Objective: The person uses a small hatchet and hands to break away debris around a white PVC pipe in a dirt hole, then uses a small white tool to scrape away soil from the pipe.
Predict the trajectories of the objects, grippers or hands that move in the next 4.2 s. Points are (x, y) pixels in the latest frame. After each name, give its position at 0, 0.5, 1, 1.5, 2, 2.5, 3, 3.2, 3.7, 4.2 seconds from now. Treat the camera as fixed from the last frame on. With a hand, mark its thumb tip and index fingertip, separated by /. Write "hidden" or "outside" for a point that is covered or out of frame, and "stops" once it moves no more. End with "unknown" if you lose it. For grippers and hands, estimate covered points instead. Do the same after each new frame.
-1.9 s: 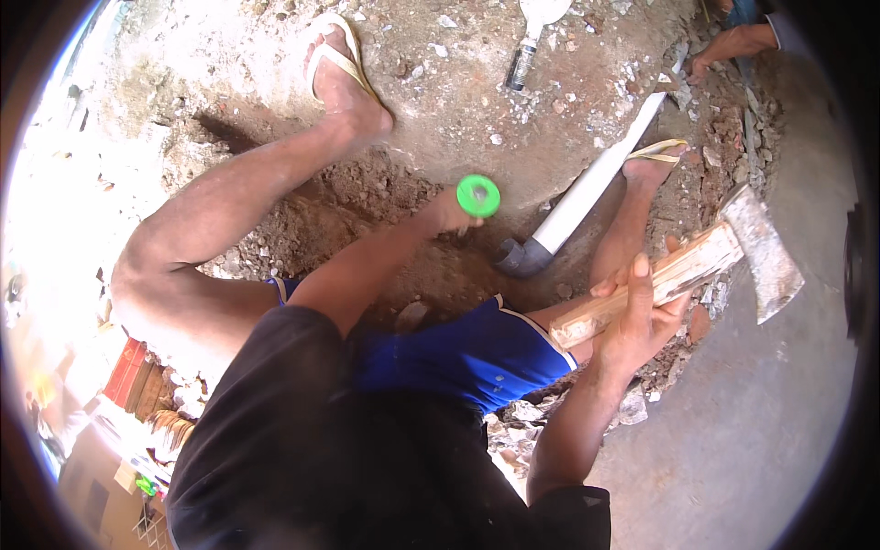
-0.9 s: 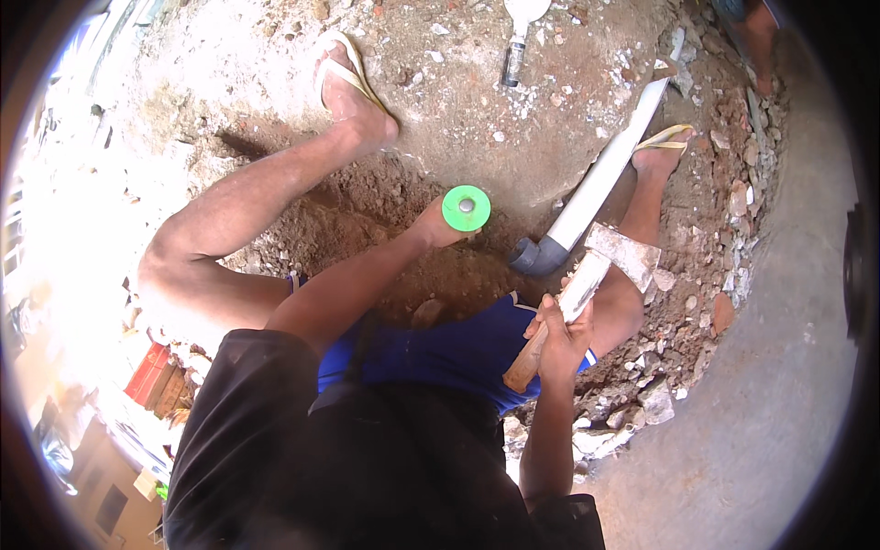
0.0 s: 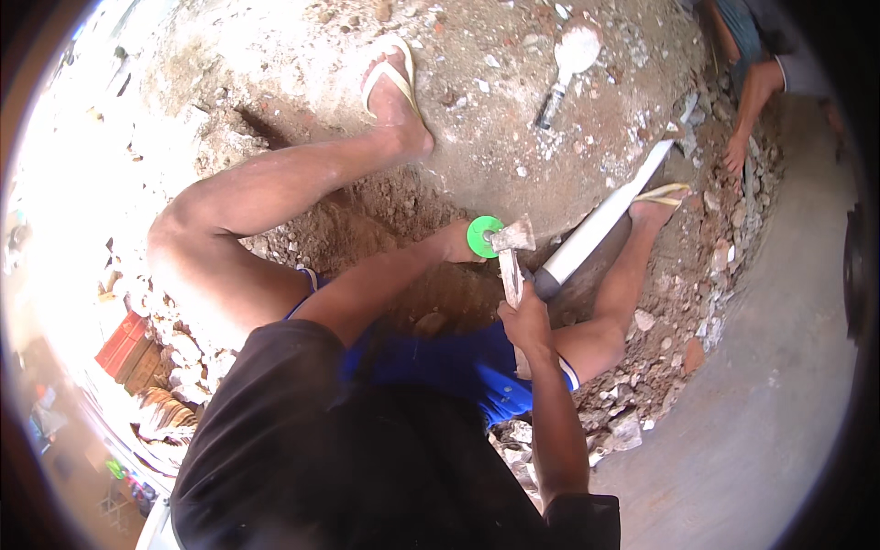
wooden-handled hatchet: (513, 279) (515, 257) (754, 227) (657, 131) (531, 275) (535, 311) (568, 286) (705, 340) (764, 363) (486, 259)
chisel with green hand guard: (484, 236) (491, 236) (482, 234) (485, 236) (490, 299) (490, 333) (476, 235) (476, 235) (475, 234) (473, 245)
left hand: (486, 259)/(494, 241) (483, 262)/(489, 242) (484, 256)/(486, 239) (490, 257)/(488, 239) (491, 298)/(492, 285) (494, 328)/(501, 315) (482, 255)/(486, 242) (480, 252)/(486, 237) (479, 250)/(483, 235) (478, 261)/(478, 243)
right hand: (516, 300)/(531, 285) (525, 275)/(543, 261) (681, 155)/(716, 147) (578, 141)/(597, 128) (503, 289)/(510, 275) (503, 326)/(508, 315) (542, 299)/(549, 295) (653, 317)/(678, 298) unknown

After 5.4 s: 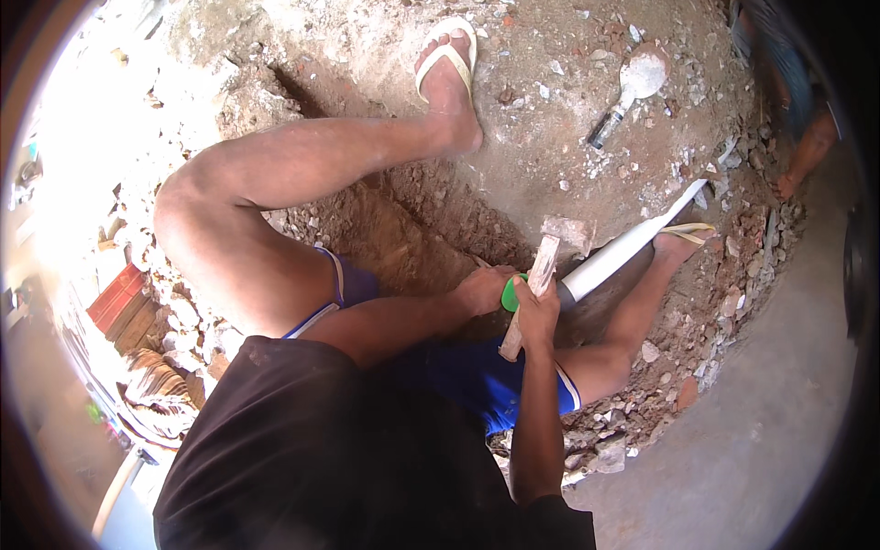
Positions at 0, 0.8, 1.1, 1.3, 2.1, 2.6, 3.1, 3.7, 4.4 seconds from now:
wooden-handled hatchet: (540, 274) (556, 274) (536, 289) (530, 306) (779, 440) (622, 263) (546, 253) (536, 305) (596, 326)
chisel with green hand guard: (510, 293) (529, 301) (508, 311) (495, 327) (521, 248) (520, 252) (517, 247) (504, 322) (549, 343)
left hand: (509, 300)/(517, 288) (528, 308)/(531, 293) (516, 316)/(521, 300) (504, 329)/(515, 315) (511, 260)/(515, 247) (516, 270)/(519, 247) (513, 271)/(517, 252) (510, 324)/(518, 310) (547, 340)/(562, 327)
right hand: (516, 286)/(526, 282) (531, 284)/(541, 277) (515, 298)/(527, 293) (507, 315)/(517, 310) (795, 426)/(806, 394) (583, 290)/(596, 282) (519, 274)/(528, 272) (508, 309)/(520, 306) (554, 337)/(573, 328)

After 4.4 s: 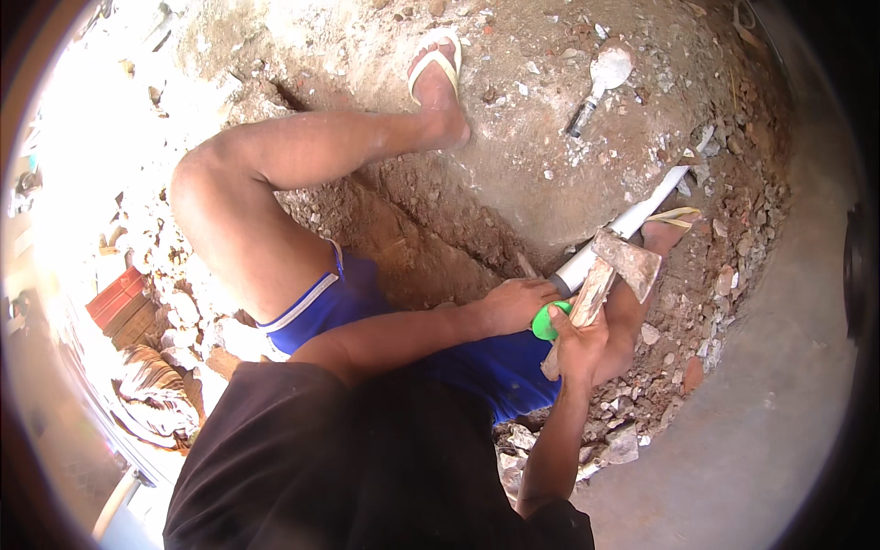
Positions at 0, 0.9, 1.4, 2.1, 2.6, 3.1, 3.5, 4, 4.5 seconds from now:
wooden-handled hatchet: (591, 294) (585, 308) (585, 304) (583, 299) (582, 294) (579, 303) (577, 278) (556, 300) (550, 264)
chisel with green hand guard: (547, 318) (546, 312) (547, 303) (542, 299) (542, 297) (536, 306) (466, 239) (446, 190) (449, 190)
left hand: (545, 317)/(559, 302) (478, 256)/(484, 251) (456, 255)/(469, 253) (418, 206)/(411, 198) outside (486, 279)/(502, 257) (477, 259)/(481, 245) (447, 211)/(454, 193) (462, 210)/(463, 191)
right hand: (552, 309)/(569, 299) (558, 319)/(567, 312) (559, 309)/(565, 305) (556, 302)/(564, 299) (559, 296)/(565, 292) (553, 306)/(562, 299) (554, 284)/(554, 279) (534, 298)/(535, 298) (528, 275)/(536, 269)

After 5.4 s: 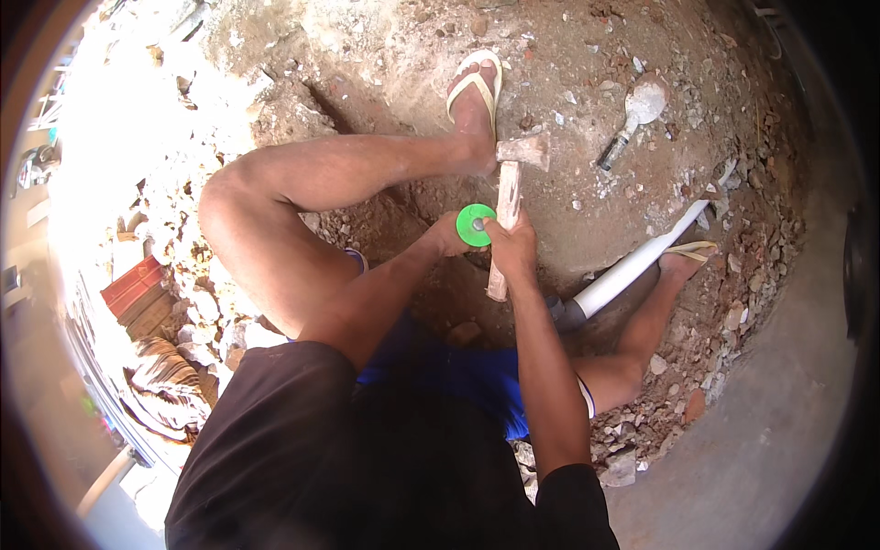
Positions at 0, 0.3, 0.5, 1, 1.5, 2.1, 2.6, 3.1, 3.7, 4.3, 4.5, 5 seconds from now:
wooden-handled hatchet: (507, 203) (496, 243) (522, 305) (609, 224) (667, 185) (537, 266) (525, 256) (510, 222) (576, 282) (736, 256) (610, 248) (629, 246)
chisel with green hand guard: (476, 225) (473, 269) (494, 322) (486, 223) (501, 218) (511, 229) (498, 227) (491, 250) (503, 260) (498, 218) (505, 221) (494, 219)
left hand: (484, 243)/(487, 228) (477, 276)/(478, 266) (496, 313)/(507, 303) (476, 239)/(482, 231) (499, 241)/(498, 228) (504, 248)/(505, 233) (501, 253)/(501, 241) (496, 267)/(493, 258) (493, 271)/(496, 263) (495, 241)/(495, 230) stops
right hand: (490, 223)/(501, 213) (480, 265)/(494, 257) (501, 316)/(513, 304) (577, 239)/(585, 233) (629, 202)/(640, 184) (527, 287)/(541, 275) (510, 282)/(517, 273) (493, 242)/(502, 239) (547, 289)/(557, 280) (683, 229)/(705, 215) (569, 250)/(592, 238) (567, 230)/(583, 220)

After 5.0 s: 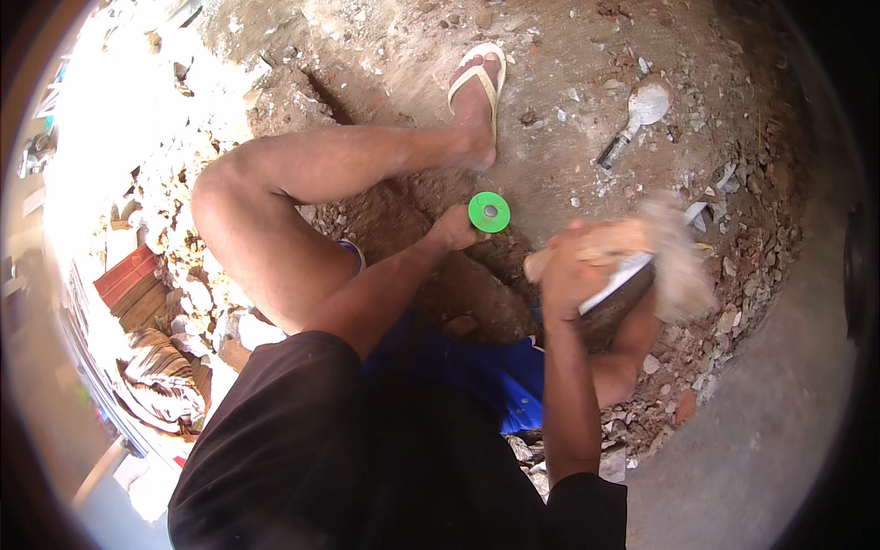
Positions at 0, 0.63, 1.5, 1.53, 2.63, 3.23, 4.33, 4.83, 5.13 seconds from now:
wooden-handled hatchet: (626, 245) (522, 258) (622, 219) (630, 217) (509, 276) (600, 274) (554, 251) (530, 310) (584, 287)
chisel with green hand guard: (488, 212) (496, 272) (507, 224) (506, 226) (482, 290) (511, 232) (505, 251) (497, 330) (528, 308)
left hand: (487, 238)/(488, 221) (495, 283)/(498, 269) (501, 244)/(503, 237) (502, 245)/(503, 238) (494, 296)/(498, 281) (513, 251)/(511, 239) (508, 266)/(506, 256) (504, 322)/(517, 312) (526, 300)/(535, 289)
right hand: (563, 226)/(580, 217) (500, 273)/(510, 263) (596, 226)/(602, 223) (605, 224)/(612, 220) (490, 290)/(505, 280) (571, 277)/(579, 275) (534, 264)/(545, 257) (512, 315)/(520, 309) (553, 292)/(562, 284)

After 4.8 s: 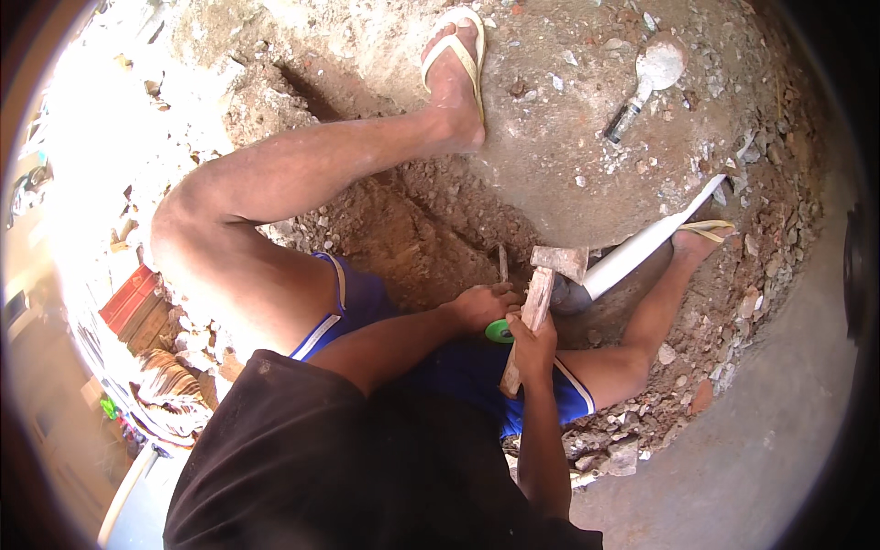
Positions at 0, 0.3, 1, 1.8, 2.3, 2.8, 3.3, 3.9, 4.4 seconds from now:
wooden-handled hatchet: (535, 305) (592, 285) (537, 237) (540, 224) (533, 221) (536, 221) (676, 185) (565, 146) (556, 226)
chisel with green hand guard: (500, 326) (532, 304) (504, 274) (501, 262) (499, 259) (500, 256) (491, 216) (463, 201) (494, 197)
left hand: (509, 316)/(523, 304) (529, 295)/(539, 283) (506, 270)/(508, 258) (506, 265)/(502, 249) (506, 263)/(505, 246) (505, 259)/(502, 244) (478, 229)/(475, 224) (471, 210)/(472, 203) (485, 215)/(482, 209)
right hand: (515, 312)/(524, 304) (557, 291)/(567, 281) (509, 252)/(520, 241) (511, 233)/(519, 226) (511, 235)/(515, 230) (508, 229)/(514, 221) (619, 175)/(636, 161) (511, 162)/(545, 131) (535, 266)/(559, 245)

